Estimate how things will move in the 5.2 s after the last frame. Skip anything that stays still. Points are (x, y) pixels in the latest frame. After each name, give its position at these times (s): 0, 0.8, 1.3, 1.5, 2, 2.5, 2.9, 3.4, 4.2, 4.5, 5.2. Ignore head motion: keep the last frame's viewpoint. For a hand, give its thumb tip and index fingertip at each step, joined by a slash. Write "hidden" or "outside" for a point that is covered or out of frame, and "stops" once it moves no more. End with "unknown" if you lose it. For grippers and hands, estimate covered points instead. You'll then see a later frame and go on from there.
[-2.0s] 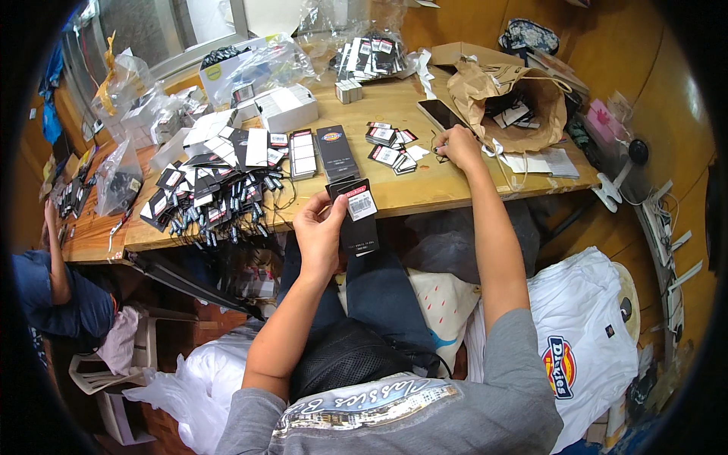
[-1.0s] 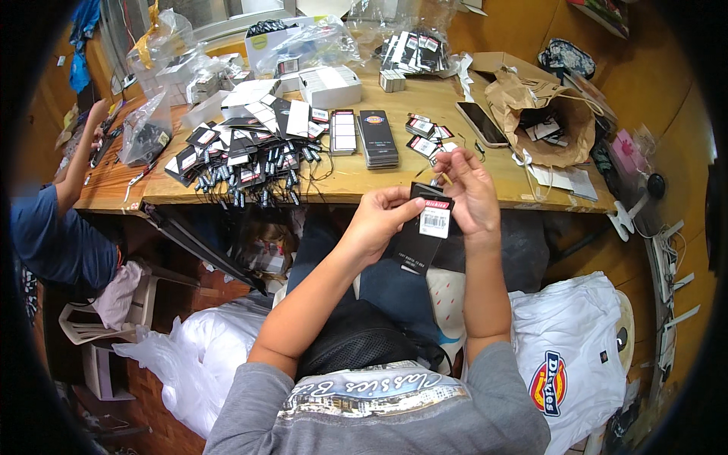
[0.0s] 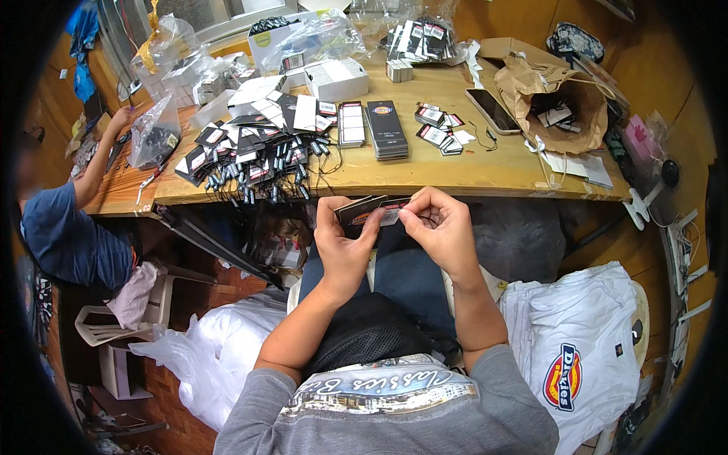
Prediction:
bunch of black and white hang tags: (373, 213) (377, 215) (384, 218) (388, 226) (383, 223) (379, 231) (377, 250) (371, 269) (368, 268) (369, 275) (369, 268)
black string with plastic seal: hidden hidden hidden hidden hidden hidden hidden hidden hidden (365, 252) (386, 241)
left hand: (380, 209)/(355, 205) (373, 222)/(373, 205) (374, 228)/(377, 203) (372, 234)/(386, 210) (367, 226)/(374, 209) (369, 229)/(381, 213) (364, 230)/(361, 226) (363, 255)/(362, 250) (365, 261)/(361, 256) (349, 246)/(345, 245) (377, 239)/(378, 232)
right hand: (402, 215)/(410, 214) (409, 211)/(417, 211) (406, 221)/(409, 219) (405, 221)/(409, 221) (397, 226)/(405, 225) (399, 228)/(403, 224) (387, 237)/(391, 231) (379, 256)/(369, 234) (377, 263)/(369, 237) (392, 265)/(388, 256) (404, 241)/(405, 228)

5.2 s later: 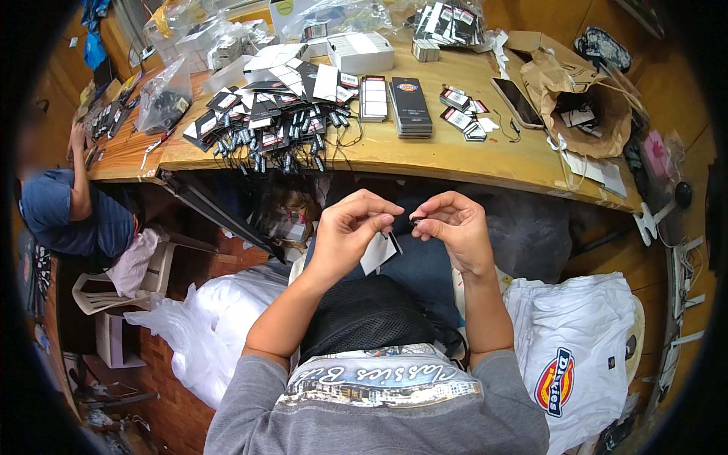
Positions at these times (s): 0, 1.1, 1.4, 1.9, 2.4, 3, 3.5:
bunch of black and white hang tags: (380, 249) (374, 258) (402, 253) (250, 124) (258, 95) stops
black string with plastic seal: (403, 223) (405, 243) (405, 236) hidden hidden hidden hidden
black Dickies hang tag: (411, 104) (411, 104) (411, 104) (411, 104) (409, 108) (411, 83) (418, 83)
long white hang tag with red stripe: (373, 97) (373, 97) (373, 97) (373, 97) (373, 98) (378, 76) (404, 91)
left hand: (394, 219)/(396, 212) (404, 244)/(405, 213) (401, 248)/(406, 218) (240, 122)/(259, 107) (373, 106)/(370, 77) (371, 75)/(367, 48) (405, 52)/(404, 53)
right hand: (421, 224)/(423, 211) (415, 246)/(416, 239) (416, 236)/(416, 228) (378, 169)/(375, 165) (415, 109)/(406, 77) (412, 65)/(414, 55) (428, 50)/(435, 49)

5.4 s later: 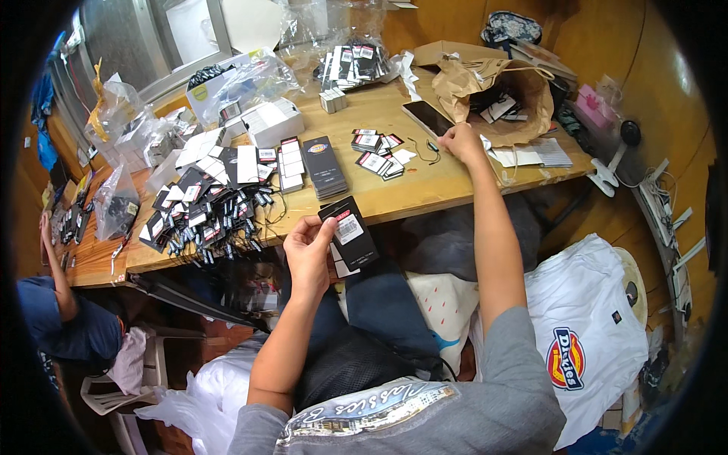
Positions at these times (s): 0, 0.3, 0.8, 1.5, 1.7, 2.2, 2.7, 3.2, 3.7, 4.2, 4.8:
black Dickies hang tag: (353, 237) (356, 235) (413, 231) (367, 288) (366, 296) (346, 313) (352, 304) (308, 270) (309, 269) (329, 267) (332, 259)
long white hang tag with red stripe: (341, 262) (341, 258) (385, 239) (347, 289) (345, 300) (324, 320) (333, 322) hidden hidden hidden hidden
small barcode tag: (347, 226) (351, 224) (421, 217) (377, 272) (375, 280) (355, 296) (359, 284) (333, 266) (335, 263) (337, 262) (342, 263)
black string with plastic seal: (432, 147) (431, 140) (422, 174) (398, 237) (388, 241) (372, 264) (357, 254) hidden hidden hidden hidden
left hand: (330, 220)/(326, 222) (336, 218)/(333, 218) (408, 203)/(404, 202) (370, 260)/(372, 252) (366, 268)/(368, 262) (346, 282)/(348, 276) (348, 273)/(345, 273) (321, 257)/(298, 251) (329, 265)/(309, 257) (324, 266)/(325, 260) (323, 272)/(322, 245)
right hand: (437, 144)/(443, 144) (427, 131)/(432, 133) (429, 152)/(426, 153) (439, 222)/(437, 215) (421, 225)/(414, 209) (394, 253)/(391, 251) (411, 211)/(408, 210) (350, 256)/(350, 250) (346, 262)/(352, 262) (347, 264)/(350, 262) (353, 261)/(358, 257)

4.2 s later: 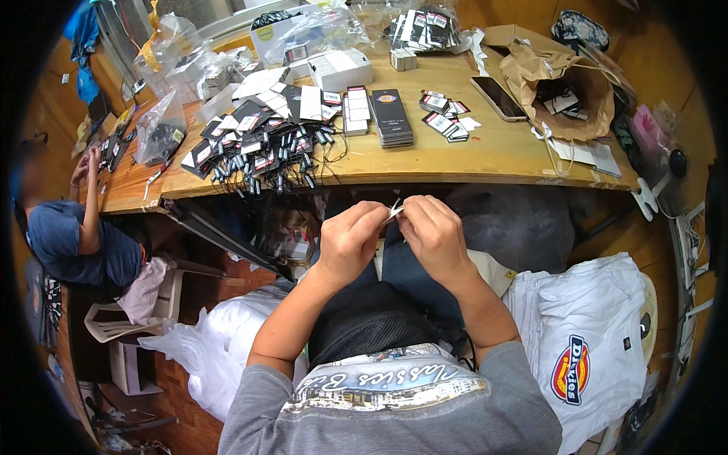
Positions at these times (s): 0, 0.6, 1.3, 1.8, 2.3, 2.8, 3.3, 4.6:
black Dickies hang tag: (391, 213) (396, 204) (406, 209) (405, 212) (384, 239) (382, 248) (372, 248) (392, 303)
long white hang tag with red stripe: hidden hidden hidden hidden (375, 253) (372, 264) (362, 259) (379, 304)
small barcode tag: (395, 213) (400, 213) hidden hidden hidden (382, 262) (383, 237) hidden
black string with plastic seal: hidden hidden hidden (403, 257) (397, 253) (401, 242) (395, 232) (427, 255)
left hand: (380, 215)/(383, 207) (378, 220)/(384, 192) (379, 229)/(398, 203) (384, 222)/(396, 207) (389, 224)/(387, 219) (393, 220)/(392, 218) (358, 203)/(354, 204) (422, 251)/(414, 206)
right hand: (403, 217)/(408, 215) (412, 214)/(419, 210) (413, 215)/(419, 213) (410, 219)/(420, 218) (400, 231)/(408, 225) (402, 227)/(407, 223) (408, 233)/(406, 228) (440, 256)/(438, 248)

